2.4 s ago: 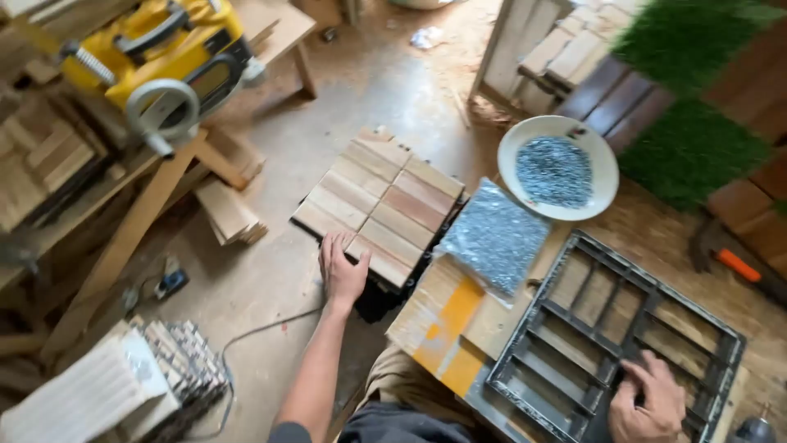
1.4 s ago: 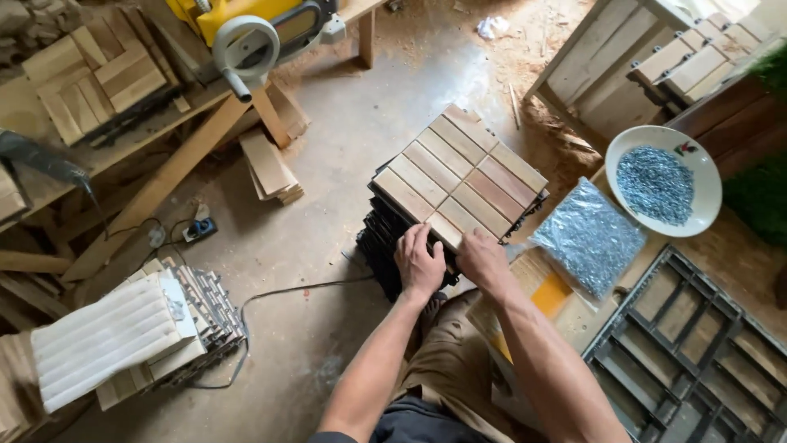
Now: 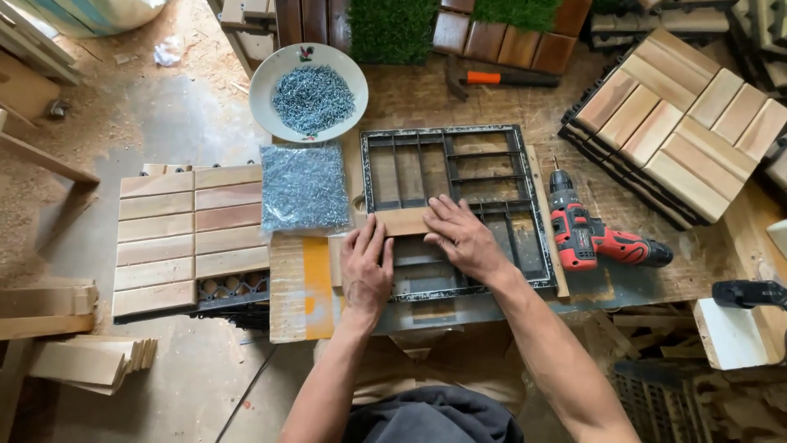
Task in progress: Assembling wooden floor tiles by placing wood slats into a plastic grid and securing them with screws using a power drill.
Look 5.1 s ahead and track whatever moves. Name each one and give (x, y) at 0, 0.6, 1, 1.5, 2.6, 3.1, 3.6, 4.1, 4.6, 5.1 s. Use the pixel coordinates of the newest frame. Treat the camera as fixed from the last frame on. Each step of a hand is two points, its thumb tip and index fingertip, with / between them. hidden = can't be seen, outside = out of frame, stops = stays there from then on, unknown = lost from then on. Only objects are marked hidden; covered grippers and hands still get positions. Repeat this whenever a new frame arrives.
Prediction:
wooden slat: (231, 262) (231, 262) (221, 263) (212, 258) (418, 247) (409, 250) stops
wooden slat: (230, 240) (230, 240) (230, 240) (230, 240) (230, 240) (230, 240) (219, 239) (232, 236) (219, 265) (407, 288)
left hand: (391, 238)/(383, 222) (250, 277)/(233, 265) (233, 278)/(189, 255) (218, 265)/(187, 248) (397, 266)/(387, 245) (359, 279)/(344, 250) (229, 258)/(187, 235) (228, 250)/(213, 230) (203, 267)/(179, 248) (395, 297)/(366, 268)
right hand: (425, 237)/(423, 217) (313, 274)/(309, 243) (243, 258)/(250, 248) (239, 264)/(245, 257) (443, 260)/(449, 245) (362, 258)/(366, 232) (231, 244)/(237, 240) (249, 237)/(253, 228) (252, 254)/(227, 236) (430, 301)/(434, 272)

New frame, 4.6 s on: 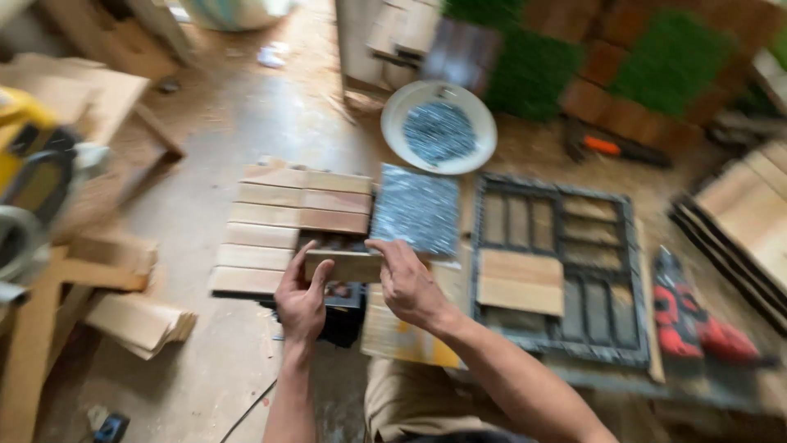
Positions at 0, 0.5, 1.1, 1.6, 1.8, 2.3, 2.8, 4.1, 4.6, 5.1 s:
wooden slat: (344, 266) (510, 331) (517, 322) (529, 328) stops
wooden slat: (246, 281) (246, 281) (246, 281) (246, 281) (246, 281) (252, 281) (428, 265) (583, 303) (578, 304) (581, 299)
left hand: (333, 265)/(314, 242) (500, 337)/(476, 301) (518, 341)/(504, 297) (327, 284)/(305, 267) (233, 294)/(201, 283) (227, 284)/(209, 277) (408, 255)/(395, 225) (597, 287)/(566, 257) (572, 291)/(565, 265) (574, 354)/(583, 324)
right hand: (385, 264)/(367, 243) (541, 351)/(553, 323) (511, 362)/(562, 316) (425, 330)/(427, 291) (311, 332)/(305, 292) (264, 323)/(276, 278) (454, 295)/(457, 275) (577, 343)/(585, 327) (577, 348)/(576, 328) (582, 348)/(587, 322)

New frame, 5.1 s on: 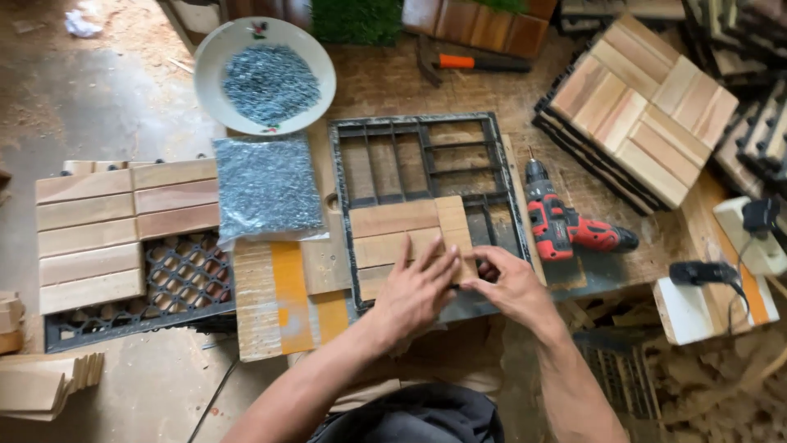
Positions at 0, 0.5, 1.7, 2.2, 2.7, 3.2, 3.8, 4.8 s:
wooden slat: (91, 292) (91, 292) (197, 270) (482, 228) (486, 242) (486, 234) hidden (480, 237)
left hand: (456, 294)/(461, 262) (162, 295)/(137, 284) (150, 275)/(136, 250) (478, 206)/(478, 177) (487, 218)/(489, 193) (488, 257)/(477, 203) (357, 296)/(355, 279) (52, 295)/(18, 276)
right hand: (464, 284)/(466, 257) (302, 295)/(292, 257) (229, 237)/(225, 239) (477, 253)/(497, 230) (478, 285)/(496, 253) (491, 274)/(500, 239) (433, 223)/(455, 181) (91, 299)/(115, 253)

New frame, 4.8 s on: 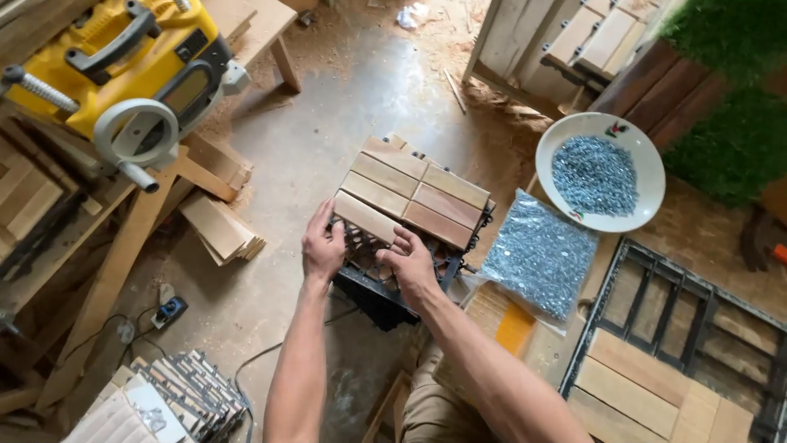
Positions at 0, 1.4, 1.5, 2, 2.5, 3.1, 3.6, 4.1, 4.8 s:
wooden slat: (366, 217) outside outside outside outside stops
left hand: (339, 226)/(334, 200) outside outside outside/(771, 429) outside/(713, 404) outside/(711, 410) (530, 386)/(534, 360) (421, 238)/(415, 196) (421, 218)/(413, 197)
right hand: (372, 254)/(393, 226) outside outside outside outside outside (590, 410)/(636, 360) (436, 245)/(446, 220) (445, 239)/(446, 228)

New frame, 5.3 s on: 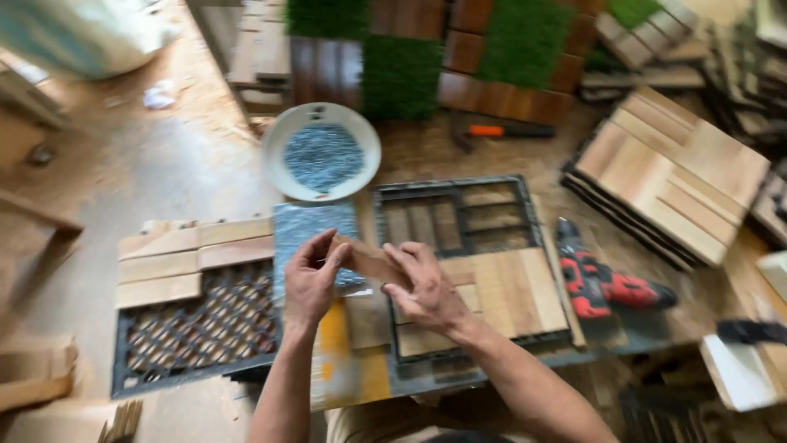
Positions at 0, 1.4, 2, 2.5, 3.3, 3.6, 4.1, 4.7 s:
reddish wooden slat: (369, 262) (497, 237) stops
wooden slat: (236, 252) (236, 252) (236, 252) (220, 254) (274, 235) (460, 212) (495, 211) (494, 212)
left hand: (348, 246)/(333, 229) (471, 321)/(466, 292) (213, 275)/(186, 267) (235, 272)/(195, 252) (252, 256)/(230, 241) (438, 216)/(424, 199) (480, 213)/(466, 198) (472, 263)/(465, 232)
right hand: (387, 287)/(385, 247) (475, 279)/(496, 249) (210, 290)/(209, 263) (202, 262)/(233, 238) (287, 224)/(290, 204) (483, 206)/(494, 188) (518, 212)/(525, 195) (470, 246)/(490, 219)

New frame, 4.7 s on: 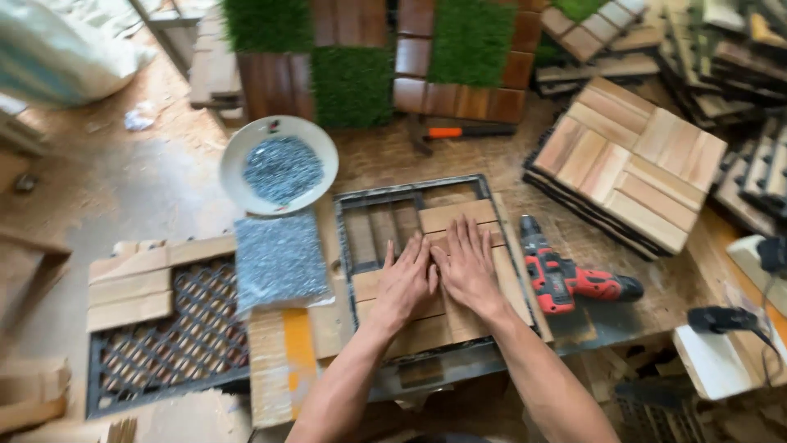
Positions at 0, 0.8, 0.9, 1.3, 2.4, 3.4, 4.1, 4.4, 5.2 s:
wooden slat: (202, 250) (200, 252) (201, 250) (194, 253) (449, 191) stops
wooden slat: (130, 310) (130, 310) (130, 310) (130, 310) (130, 310) (130, 310) (130, 310) (143, 307) (327, 222)
left hand: (434, 269)/(427, 239) (198, 268)/(170, 243) (195, 268)/(170, 244) (189, 267)/(172, 247) (427, 190)/(425, 179) (415, 289)/(414, 265) (122, 340)/(81, 333) (116, 333)/(79, 317) (297, 198)/(281, 174)
right hand: (432, 252)/(451, 224) (232, 263)/(216, 232) (234, 259)/(224, 232) (231, 269)/(221, 246) (470, 187)/(475, 171) (412, 243)/(432, 209) (131, 337)/(149, 300) (133, 358)/(152, 298) (341, 247)/(342, 225)

